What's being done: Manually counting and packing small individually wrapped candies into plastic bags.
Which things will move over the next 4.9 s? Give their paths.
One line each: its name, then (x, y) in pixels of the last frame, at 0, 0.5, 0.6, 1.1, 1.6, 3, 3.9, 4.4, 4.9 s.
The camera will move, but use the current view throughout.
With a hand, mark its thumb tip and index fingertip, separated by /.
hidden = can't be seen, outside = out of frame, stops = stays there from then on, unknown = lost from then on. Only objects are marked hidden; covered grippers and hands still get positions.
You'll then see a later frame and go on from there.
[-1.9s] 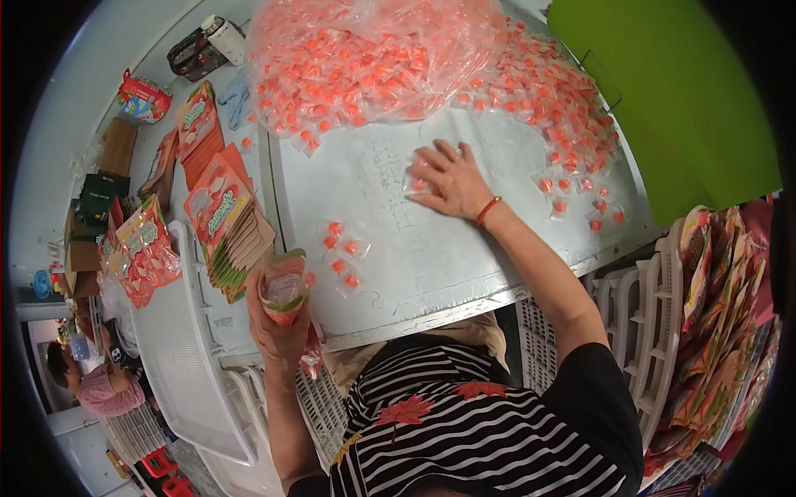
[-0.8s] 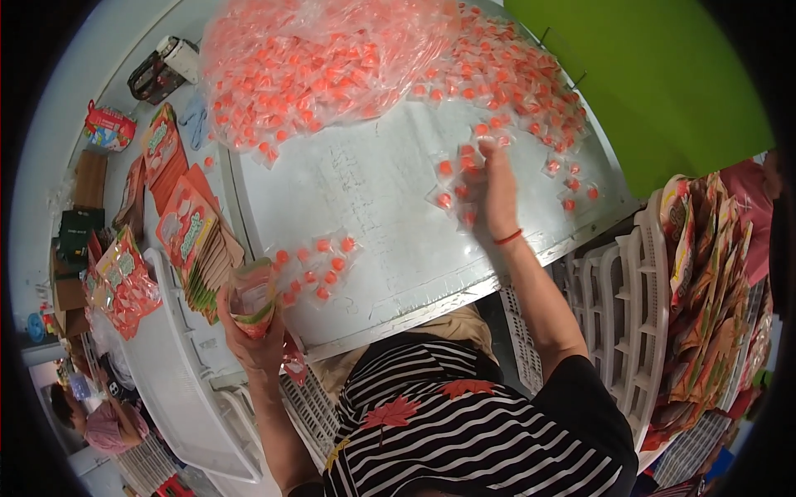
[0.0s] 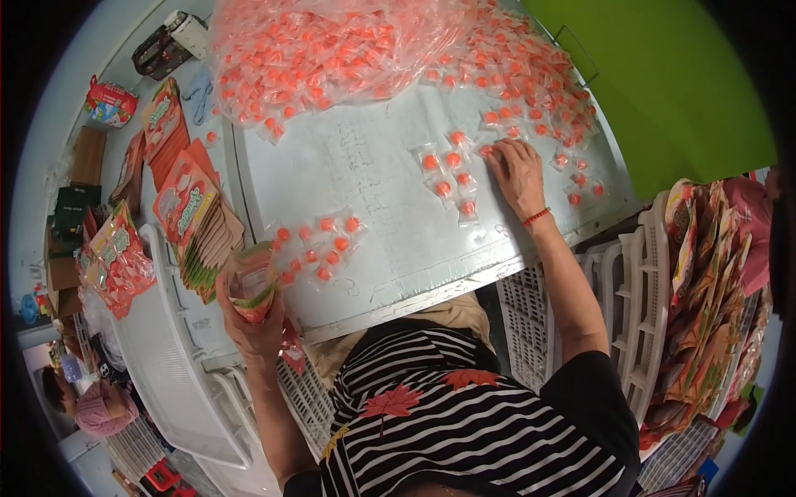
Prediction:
orange printed candy pouch: (256, 288) (252, 298) (254, 295) (260, 292) (287, 269) (225, 285) (244, 273) (254, 266) (211, 320)
handful of wrapped red candies: (332, 236) (332, 236) (332, 236) (332, 236) (332, 236) (318, 239) (288, 236) hidden hidden
handful of wrapped red candies: (450, 174) (450, 174) (450, 172) (415, 198) (376, 174) hidden hidden hidden hidden
left hand: (277, 289)/(223, 267) (271, 296)/(217, 276) (275, 292)/(219, 272) (278, 294)/(230, 269) (317, 266)/(273, 223) (253, 273)/(181, 270) unknown
right hand: (488, 159)/(493, 146) (487, 153)/(491, 133) (452, 173)/(453, 140) (400, 227)/(391, 180) (361, 175)/(363, 173) (303, 287)/(288, 241) (278, 212)/(282, 216) (296, 227)/(293, 201) (277, 230)/(277, 198)

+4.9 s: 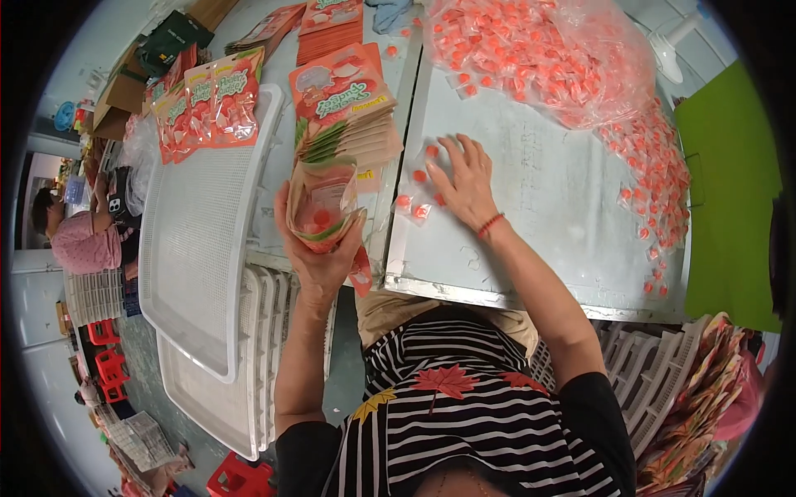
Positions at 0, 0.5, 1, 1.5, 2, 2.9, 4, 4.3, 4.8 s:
orange printed candy pouch: (326, 214) (339, 209) (421, 194) (445, 177) (452, 271) (463, 255) (471, 246) (453, 238) (432, 239)
left hand: (360, 220)/(286, 186) (376, 217)/(310, 178) (439, 204)/(408, 149) (455, 193)/(407, 135) (416, 171)/(433, 166) (439, 183)/(446, 183) (451, 205)/(457, 201) (433, 195)/(445, 192) (423, 199)/(432, 192)
right hand: (429, 171)/(443, 144) (398, 203)/(407, 187) (514, 93)/(495, 109) (430, 191)/(451, 159) (484, 236)/(494, 223) (489, 244)/(500, 233) (496, 235)/(511, 230) (506, 244)/(516, 232) (478, 238)/(485, 224)

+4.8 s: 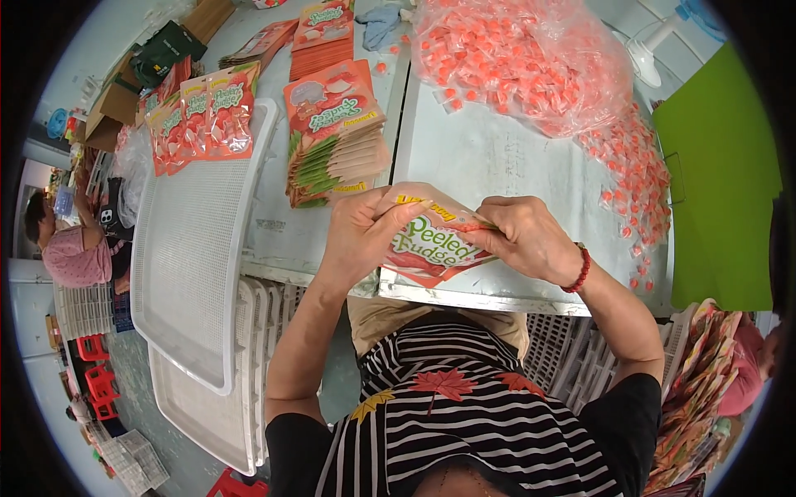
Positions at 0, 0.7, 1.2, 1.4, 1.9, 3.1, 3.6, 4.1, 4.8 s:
orange printed candy pouch: (430, 236) (354, 125) (237, 105) (247, 102) (236, 116) (233, 128) stops
orange printed candy pouch: hidden hidden hidden hidden hidden (386, 120) (403, 137) (441, 175) (477, 222)
bunch of empty orange pouches: (332, 104) (332, 104) (332, 104) (332, 104) (332, 104) (355, 119) (365, 134) (368, 142) (398, 161)
left hand: (416, 204)/(424, 199) (402, 191)/(322, 142) (257, 128)/(216, 130) (286, 106)/(226, 123) (283, 119)/(228, 120) (395, 166)/(383, 169) (431, 186)/(438, 173) (485, 227)/(498, 210) (489, 278)/(527, 213)
right hand: (468, 241)/(474, 228) (369, 173)/(357, 166) (409, 172)/(398, 175) (435, 183)/(423, 187) (453, 238)/(449, 234) (414, 160)/(403, 177) (435, 194)/(439, 194) (480, 200)/(467, 189) (504, 203)/(476, 197)

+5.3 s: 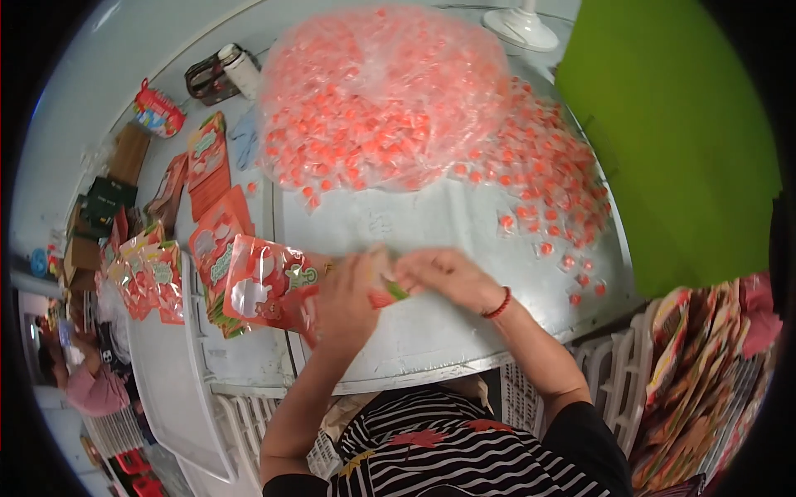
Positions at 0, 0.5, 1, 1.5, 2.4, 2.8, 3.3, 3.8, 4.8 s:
orange printed candy pouch: (348, 298) (356, 316) (335, 316) (335, 311) (333, 289) (350, 307) (348, 340) (290, 301) (305, 335)
large clear bag of candies: (383, 102) (379, 103) (380, 102) (392, 98) (395, 101) (382, 90) (375, 118) (367, 141) (367, 141)
left hand: (375, 295)/(369, 261) (377, 319)/(350, 281) (362, 319)/(333, 280) (355, 316)/(322, 279) (352, 301)/(319, 262) (372, 320)/(336, 273) (376, 332)/(343, 294) (300, 271)/(281, 256) (324, 323)/(300, 291)
right hand: (411, 268)/(400, 263) (449, 186)/(449, 170) (471, 151)/(478, 141) (505, 116)/(505, 114) (527, 89)/(522, 92) (421, 107)/(432, 78) (420, 155)/(420, 136) (418, 226)/(416, 212) (443, 222)/(436, 210)

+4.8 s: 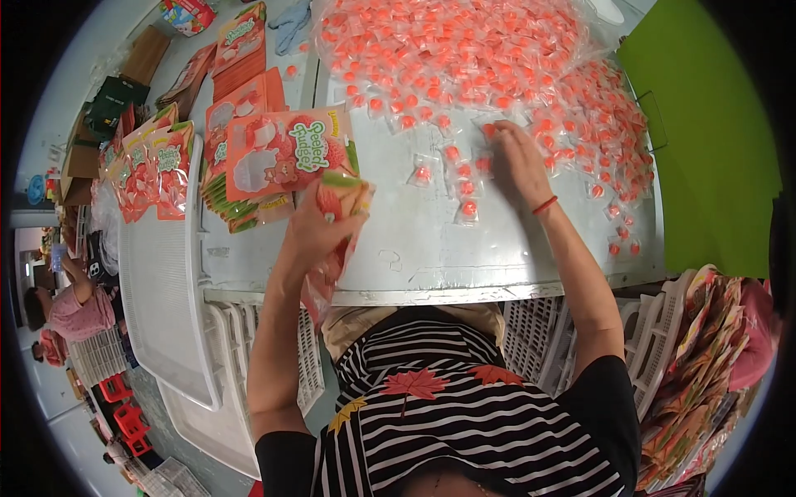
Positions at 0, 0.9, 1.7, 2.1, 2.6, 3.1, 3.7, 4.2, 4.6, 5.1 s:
orange printed candy pouch: (333, 230) (294, 253) (291, 249) (293, 245) (293, 250) (290, 251) (282, 249) (282, 247) (280, 251) (287, 252)
left hand: (360, 217)/(335, 179) (320, 259)/(275, 220) (315, 259)/(278, 226) (321, 255)/(282, 224) (319, 259)/(279, 225) (315, 260)/(275, 229) (311, 261)/(269, 229) (310, 259)/(270, 222) (306, 260)/(265, 227) (314, 260)/(269, 222)
right hand: (508, 136)/(498, 124) (408, 132)/(407, 109) (510, 99)/(496, 95) (468, 145)/(466, 134) (471, 156)/(476, 133) (373, 200)/(367, 174) (363, 117)/(357, 102) (443, 74)/(425, 78) (415, 90)/(402, 97) (399, 185)/(385, 156)

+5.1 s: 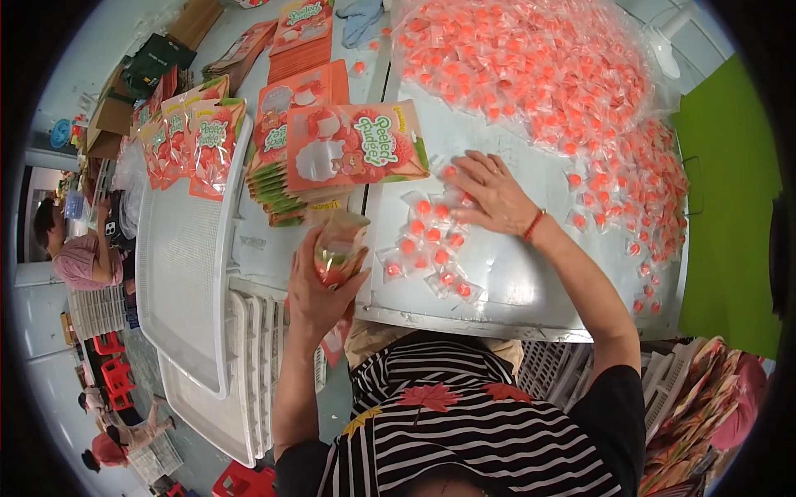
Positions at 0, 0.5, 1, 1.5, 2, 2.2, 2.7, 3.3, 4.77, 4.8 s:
orange printed candy pouch: (336, 261) (361, 240) (366, 235) (369, 239) (362, 213) (363, 217) (371, 228) (380, 225) (313, 235) (314, 234)
handful of wrapped red candies: (427, 267) (427, 267) (427, 267) (427, 267) (430, 268) (428, 251) (463, 196) (429, 197) hidden hidden
left hand: (362, 273)/(321, 226) (407, 249)/(380, 191) (418, 251)/(396, 193) (434, 246)/(415, 190) (396, 220)/(337, 168) (394, 224)/(330, 172) (410, 238)/(379, 187) (426, 238)/(396, 182) (348, 237)/(268, 202) (348, 236)/(270, 201)
right hand: (456, 211)/(446, 178) (443, 218)/(448, 211) (435, 192)/(430, 199) (418, 192)/(421, 189) (421, 278)/(427, 239) (414, 275)/(417, 247) (463, 189)/(461, 198) (424, 160)/(423, 168) (363, 269)/(383, 219) (364, 269)/(383, 219)

